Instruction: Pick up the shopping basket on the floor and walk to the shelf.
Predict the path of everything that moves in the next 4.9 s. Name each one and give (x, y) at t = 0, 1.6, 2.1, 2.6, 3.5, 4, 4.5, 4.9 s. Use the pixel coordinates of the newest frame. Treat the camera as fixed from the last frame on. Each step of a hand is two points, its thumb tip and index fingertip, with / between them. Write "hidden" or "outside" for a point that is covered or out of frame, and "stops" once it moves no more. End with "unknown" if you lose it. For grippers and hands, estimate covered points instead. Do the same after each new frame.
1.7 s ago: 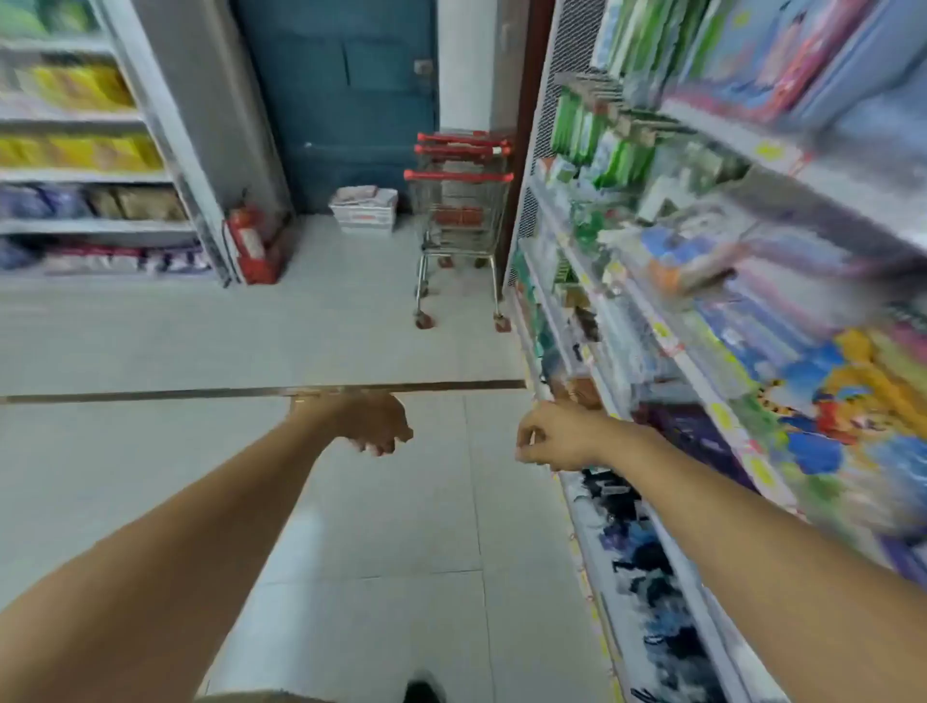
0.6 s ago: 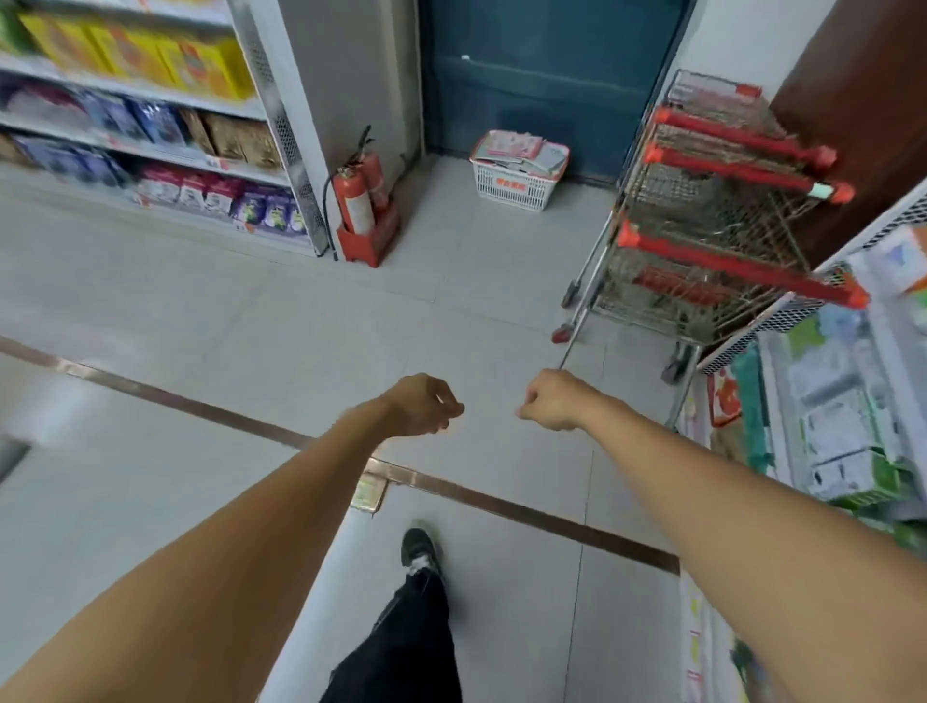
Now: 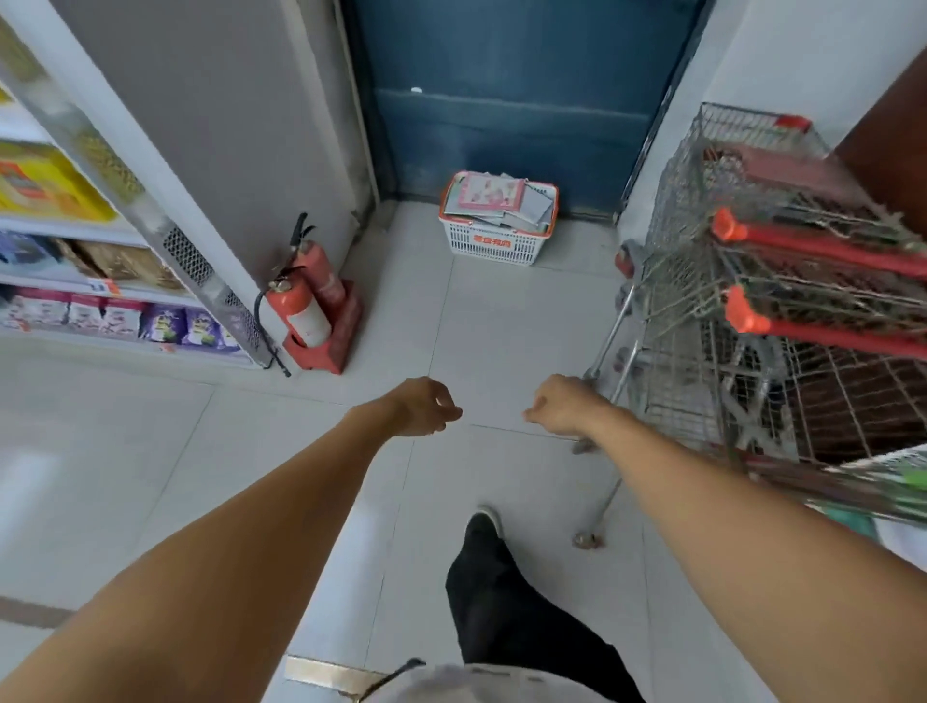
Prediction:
white shopping basket with orange handles: (497, 222) (499, 205) (497, 225) (508, 193) (462, 331) (415, 592) outside outside
left hand: (458, 410)/(452, 418) (458, 170)/(441, 176) unknown
right hand: (523, 415)/(548, 420) (533, 182)/(548, 190) (538, 199)/(546, 208) (556, 176)/(556, 192) (392, 331)/(365, 340) (294, 658)/(259, 635) outside unknown

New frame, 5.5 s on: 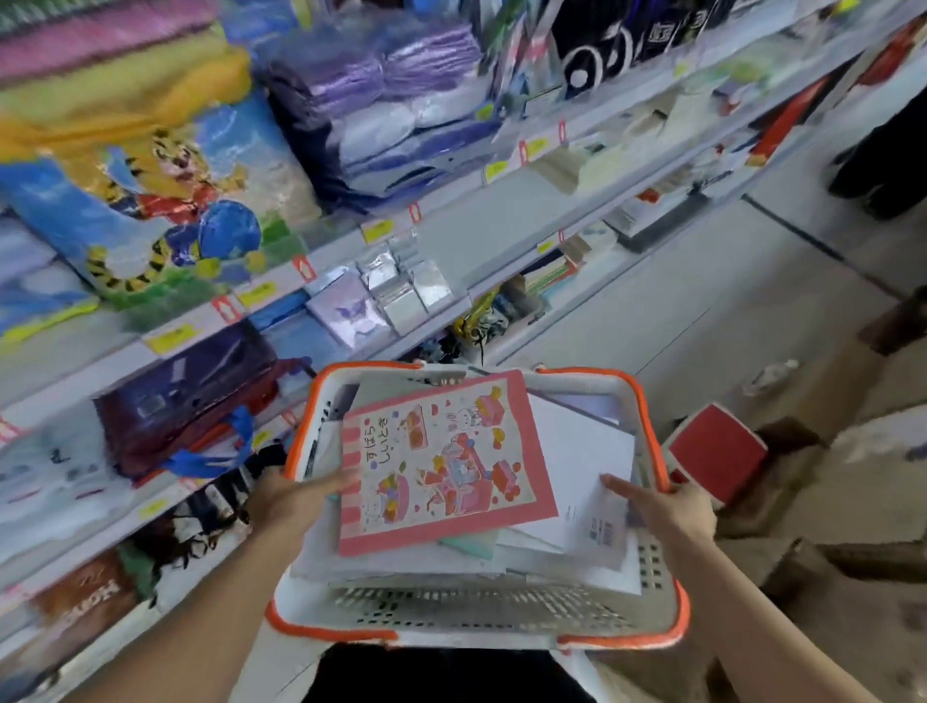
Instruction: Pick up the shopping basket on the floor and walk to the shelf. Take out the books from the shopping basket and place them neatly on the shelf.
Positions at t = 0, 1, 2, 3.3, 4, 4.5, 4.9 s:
white shopping basket with orange handles: (478, 504) (596, 332) (596, 351) (576, 372) stops
pink cartoon notebook: (445, 464) (445, 464) (445, 464) (445, 464) (555, 367) (553, 309) (534, 346)
white notebook with purple spine and wizard drawings: (579, 475) (579, 475) (579, 475) (579, 475) (579, 475) (579, 475) (598, 347)
left hand: (364, 473)/(308, 482) (521, 348)/(490, 382) (562, 380)/(538, 408) (543, 367)/(522, 381) (551, 349)/(550, 358) (555, 318)/(544, 326) (541, 355)/(523, 347)
right hand: (604, 478)/(635, 505) (661, 276)/(684, 288) (625, 307)/(642, 313) (578, 327)/(581, 321) (552, 341)/(543, 343) (566, 301)/(555, 301) (585, 353)/(553, 333)

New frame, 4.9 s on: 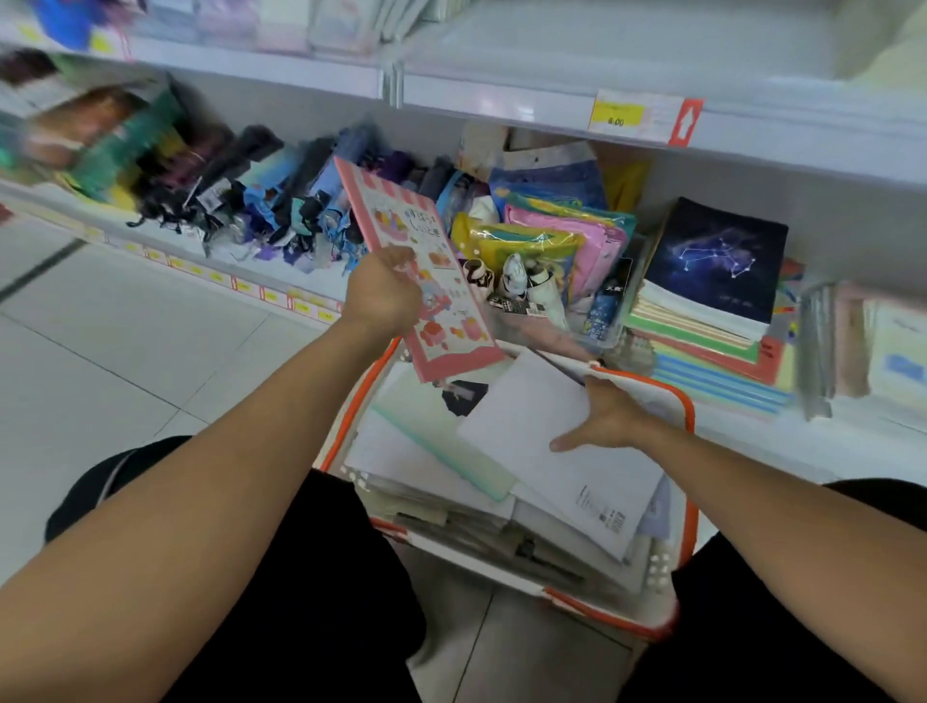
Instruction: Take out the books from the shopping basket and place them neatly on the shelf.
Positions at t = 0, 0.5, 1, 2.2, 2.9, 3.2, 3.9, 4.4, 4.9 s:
pink cartoon notebook: (420, 272) (424, 246) outside outside hidden hidden hidden hidden hidden
white notebook with purple spine and wizard drawings: (562, 449) (564, 352) (448, 159) outside outside outside hidden hidden hidden
pale green notebook with a dark figure: (442, 417) (442, 417) (442, 417) hidden hidden hidden (474, 420) (474, 389) (346, 272)
plain white notebook: (579, 539) (579, 539) (579, 539) (579, 539) (579, 539) (579, 539) (579, 539) (579, 539) (544, 402)
left hand: (401, 288)/(404, 255) (456, 195)/(430, 225) (330, 10)/outside (491, 40)/(457, 34) (491, 40)/(460, 24) (494, 40)/outside (443, 420)/(427, 455) (442, 388)/(432, 365) (352, 336)/(355, 297)
right hand: (551, 449)/(576, 389) (565, 287)/(568, 292) (513, 86)/(603, 51) (588, 21)/(593, 31) (550, 52)/(585, 57) (563, 46)/(602, 38) (503, 422)/(541, 383) (532, 392)/(542, 383) (562, 364)/(569, 340)

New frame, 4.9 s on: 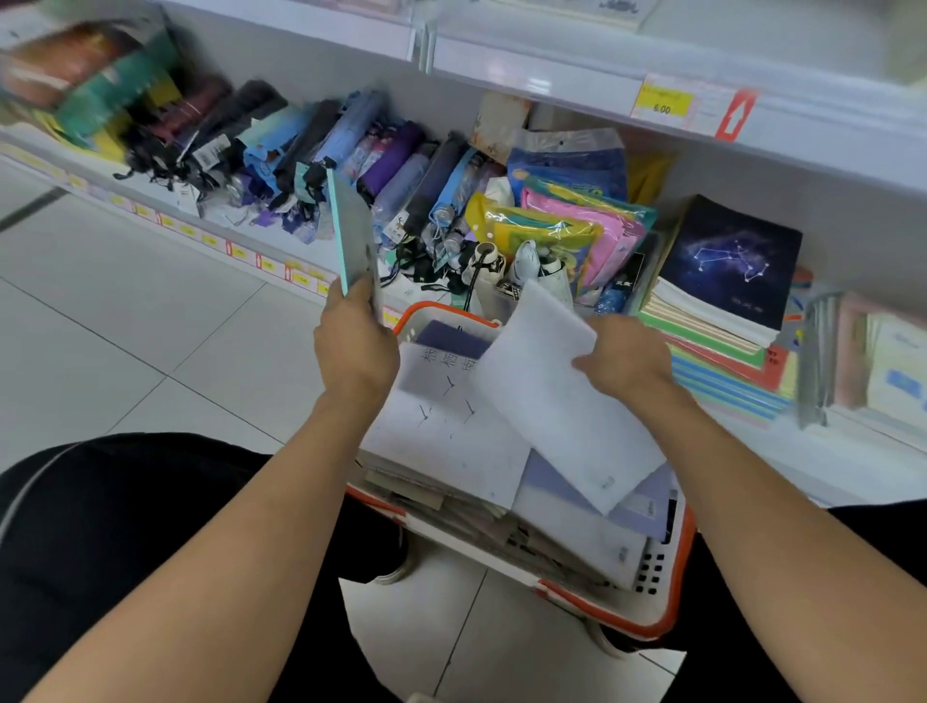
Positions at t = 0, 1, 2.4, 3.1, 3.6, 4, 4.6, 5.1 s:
pale green notebook with a dark figure: (352, 246) outside hidden hidden hidden hidden hidden hidden
plain white notebook: (568, 399) (512, 74) outside outside outside outside outside outside
left hand: (366, 316)/(370, 274) outside (545, 8)/outside (528, 9)/outside (536, 10)/outside (534, 12)/outside (535, 4)/outside outside
right hand: (577, 359)/(585, 335) (577, 100)/(574, 82) outside (600, 18)/outside (620, 29)/outside (630, 37)/outside (631, 36)/outside outside

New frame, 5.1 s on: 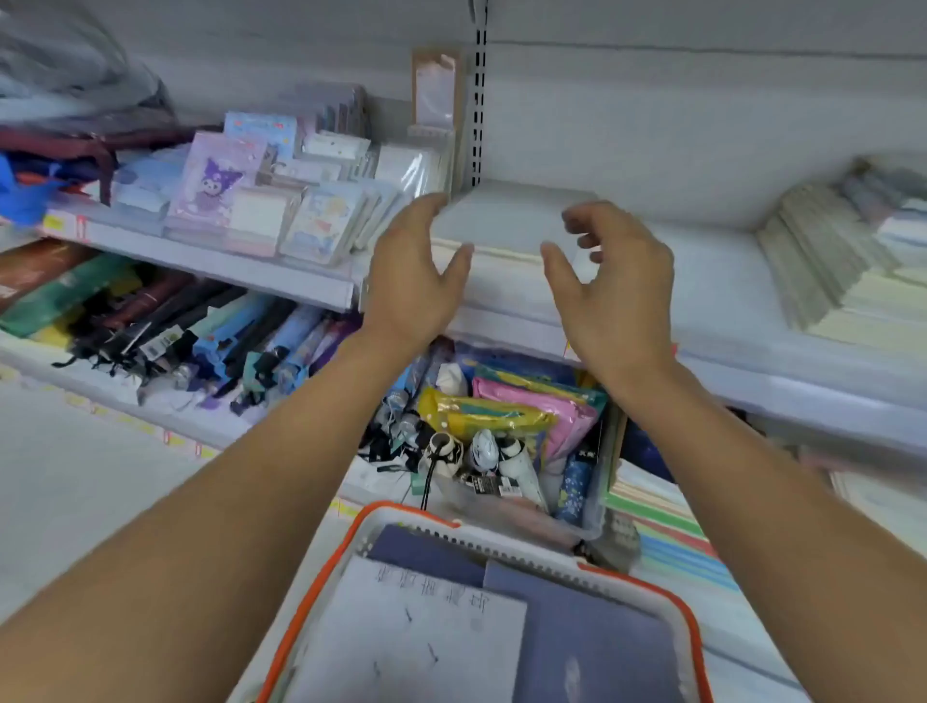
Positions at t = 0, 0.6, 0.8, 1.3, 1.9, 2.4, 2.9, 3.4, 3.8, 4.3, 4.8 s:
white notebook with small birds: (413, 641) (411, 689) (430, 655) (374, 623) (335, 379) outside (546, 255) (522, 241) (505, 241) hidden hidden
lavender notebook with clouds: (587, 645) (587, 645) (587, 645) (575, 686) (462, 528) (519, 353) (522, 207) (516, 209) (509, 212) (517, 195) (520, 195)
left hand: (468, 240)/(445, 199) (410, 702)/outside (385, 672)/(359, 681) (356, 608)/(333, 544) (406, 436)/(405, 411) (379, 137)/(390, 130) (451, 221)/(444, 219) (442, 270)/(421, 229) (420, 235)/(420, 237) (437, 233)/(430, 235) (441, 219)/(422, 184)
right hand: (551, 243)/(568, 226) (485, 634)/(496, 615) (519, 632)/(528, 613) (537, 662)/(567, 599) (395, 541)/(406, 504) (602, 267)/(591, 236) (590, 239)/(583, 220) (564, 243)/(561, 225) (556, 234)/(561, 242) (526, 259)/(546, 244) (536, 263)/(558, 253)

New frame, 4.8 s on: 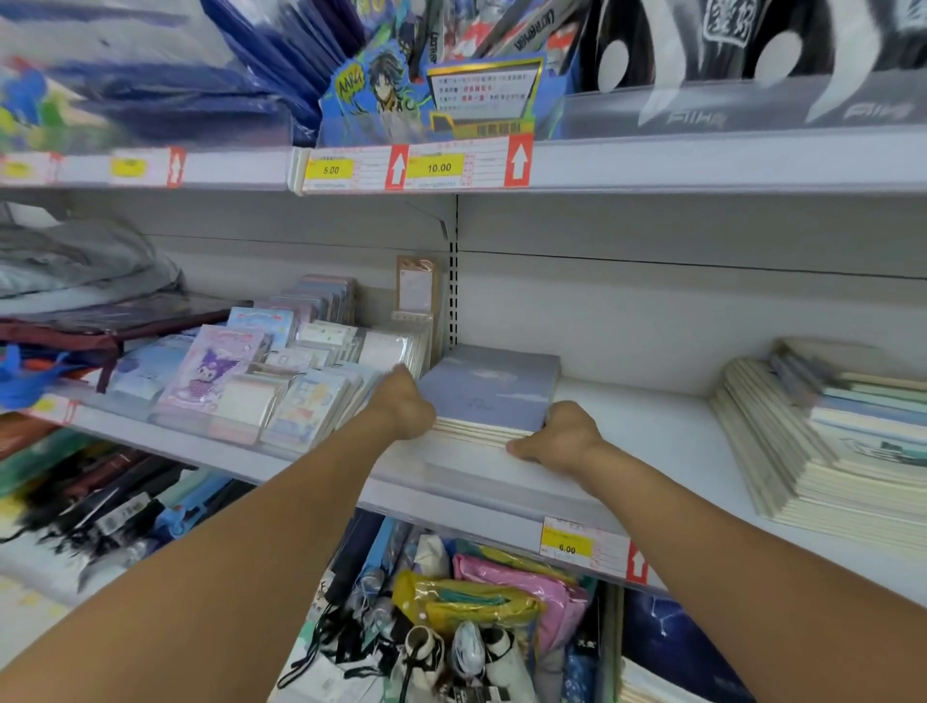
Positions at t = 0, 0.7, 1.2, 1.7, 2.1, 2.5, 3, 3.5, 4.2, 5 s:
lavender notebook with clouds: (488, 386) hidden hidden hidden hidden hidden (475, 427) (475, 427) (475, 427) hidden
white notebook with blue lettering: outside outside outside outside outside outside outside outside outside (403, 632)
left hand: (417, 404)/(401, 371) outside outside outside outside outside outside outside/(277, 694) outside (365, 497)/(362, 481)
right hand: (507, 445)/(528, 432) outside outside outside outside outside outside outside outside (520, 488)/(521, 482)

